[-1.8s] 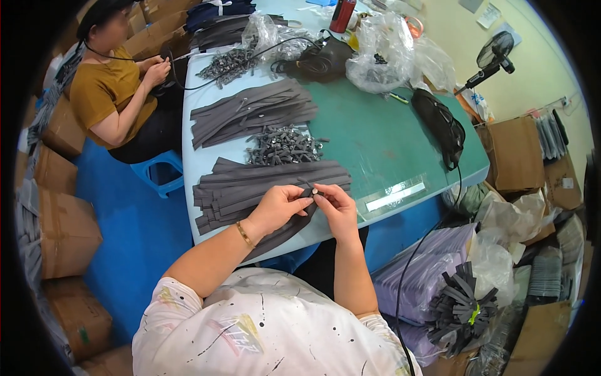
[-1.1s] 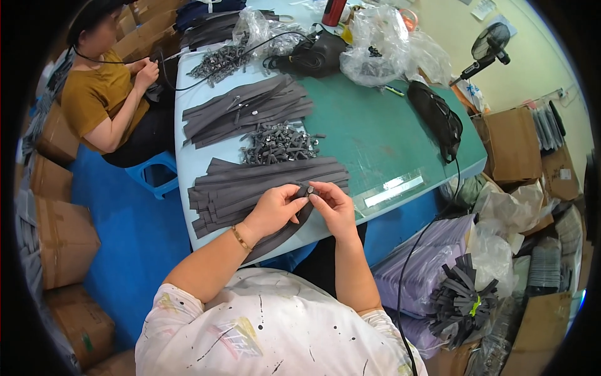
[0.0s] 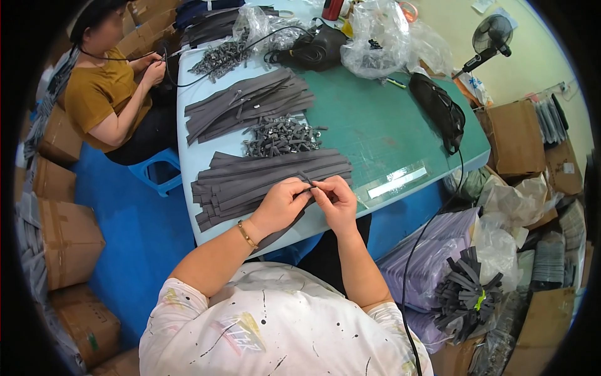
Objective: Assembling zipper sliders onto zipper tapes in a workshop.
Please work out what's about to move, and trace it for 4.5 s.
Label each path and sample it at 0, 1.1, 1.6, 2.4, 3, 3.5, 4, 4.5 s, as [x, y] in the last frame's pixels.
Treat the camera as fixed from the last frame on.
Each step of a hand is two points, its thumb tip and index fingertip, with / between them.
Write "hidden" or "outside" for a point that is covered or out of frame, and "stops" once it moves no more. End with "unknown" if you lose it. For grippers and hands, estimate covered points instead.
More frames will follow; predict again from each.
grey zipper tape: [291, 222] [283, 222] [283, 220] [287, 216] [297, 212] [240, 104] [227, 108] [227, 108]
metal zipper slider: [311, 187] [305, 187] [305, 186] hidden hidden hidden [235, 96] [235, 96]
left hand: [311, 195]/[314, 192] [304, 196]/[307, 191] [307, 198]/[312, 194] [314, 198]/[308, 198] [311, 199]/[301, 202] [253, 95]/[252, 81] [251, 165]/[248, 158] [250, 181]/[251, 172]
right hand: [315, 190]/[315, 185] [311, 193]/[312, 185] [311, 193]/[314, 186] [324, 183]/[318, 184] [314, 185]/[312, 186] [326, 178]/[326, 168] [321, 182]/[322, 174] [267, 179]/[265, 173]

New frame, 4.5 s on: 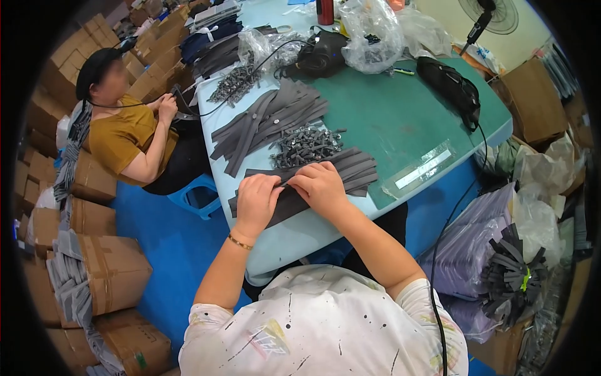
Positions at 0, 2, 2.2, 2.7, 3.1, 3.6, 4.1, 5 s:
grey zipper tape: [285, 186] [300, 244] [299, 254] [296, 229] stops
metal zipper slider: hidden hidden hidden hidden [302, 140] [308, 173] [311, 174] [310, 183]
left hand: [281, 191]/[281, 183] [302, 216]/[302, 208] [300, 217]/[303, 208] [293, 183]/[300, 182] [306, 188]/[309, 180] [305, 189]/[306, 182] [300, 191]/[303, 185] [304, 193]/[308, 189]
right hand: [297, 186]/[294, 182] [312, 212]/[312, 202] [313, 209]/[317, 200] [307, 150]/[305, 143] [307, 140]/[307, 136] [311, 173]/[309, 167] [316, 173]/[314, 171] [312, 176]/[306, 180]

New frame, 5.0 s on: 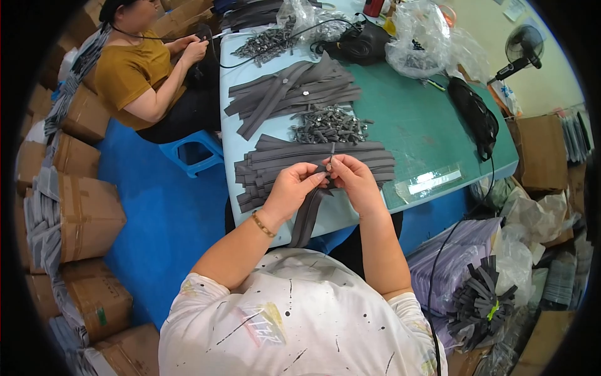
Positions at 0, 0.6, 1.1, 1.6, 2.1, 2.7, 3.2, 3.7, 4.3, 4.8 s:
grey zipper tape: [308, 211] [308, 210] [309, 206] [318, 205] [316, 204] [317, 206] [320, 207] [307, 211] [311, 207] [317, 209]
metal zipper slider: [330, 165] [326, 164] [319, 161] [314, 162] [313, 161] [316, 166] [319, 170] [319, 169] [317, 168] [322, 168]
left hand: [320, 174]/[325, 170] [320, 169]/[319, 153] [314, 169]/[317, 156] [309, 166]/[312, 154] [309, 166]/[311, 154] [312, 172]/[315, 161] [314, 174]/[318, 165] [314, 174]/[319, 164] [311, 175]/[311, 169] [320, 181]/[308, 193]
right hand: [335, 159]/[325, 162] [331, 157]/[325, 156] [322, 178]/[323, 172] [318, 174]/[322, 163] [325, 171]/[323, 168] [323, 178]/[322, 174] [325, 174]/[325, 176] [322, 176]/[324, 166] [320, 177]/[318, 161] [325, 177]/[322, 160]

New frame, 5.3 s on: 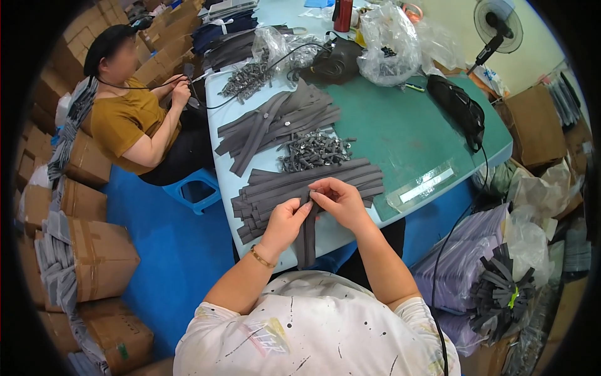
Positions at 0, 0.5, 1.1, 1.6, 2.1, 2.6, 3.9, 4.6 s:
grey zipper tape: [307, 232] [299, 234] [297, 235] [295, 236] [296, 235] [293, 235] [306, 237] [308, 235]
metal zipper slider: [311, 191] [304, 192] [305, 191] [302, 188] [306, 190] [295, 193] [309, 202] [303, 198]
left hand: [310, 203]/[316, 209] [306, 201]/[311, 202] [303, 200]/[309, 197] [300, 194]/[299, 192] [301, 192]/[304, 184] [288, 186]/[293, 181] [305, 200]/[310, 194] [294, 194]/[303, 191]
right hand: [314, 195]/[311, 187] [308, 196]/[308, 192] [308, 195]/[306, 188] [310, 193]/[308, 184] [306, 198]/[310, 189] [301, 205]/[305, 199] [311, 207]/[312, 207] [306, 204]/[307, 203]

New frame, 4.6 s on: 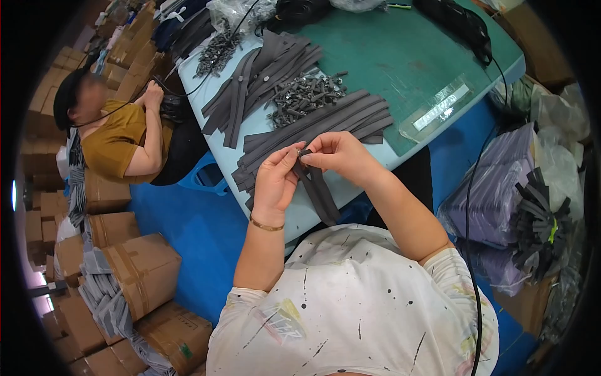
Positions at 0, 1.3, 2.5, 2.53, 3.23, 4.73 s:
grey zipper tape: [318, 191] [327, 183] [323, 186] [322, 185] [320, 195] [309, 201]
metal zipper slider: [302, 152] [312, 146] [317, 144] [317, 143] [320, 146] [311, 143]
left hand: [291, 150]/[301, 144] [305, 155]/[304, 146] [318, 157]/[324, 157] [318, 158]/[325, 157] [318, 158]/[319, 153] [312, 151]/[312, 148]
right hand: [306, 158]/[307, 156] [319, 154]/[310, 135] [322, 151]/[314, 138] [322, 152]/[314, 139] [322, 151]/[318, 141] [325, 142]/[315, 134]

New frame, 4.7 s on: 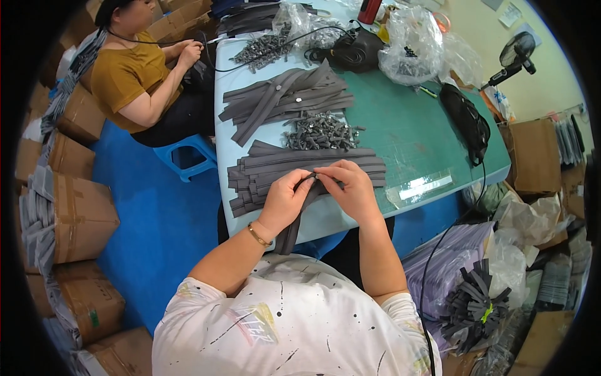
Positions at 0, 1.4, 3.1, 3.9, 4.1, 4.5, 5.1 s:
grey zipper tape: [291, 224] [303, 216] [307, 213] [309, 213] [308, 213] [310, 214] [306, 216]
left hand: [312, 182]/[311, 178] [304, 178]/[310, 167] [308, 184]/[310, 183] [310, 182]/[313, 181] [310, 183]/[313, 181] [313, 186]/[312, 192] [312, 188]/[306, 196]

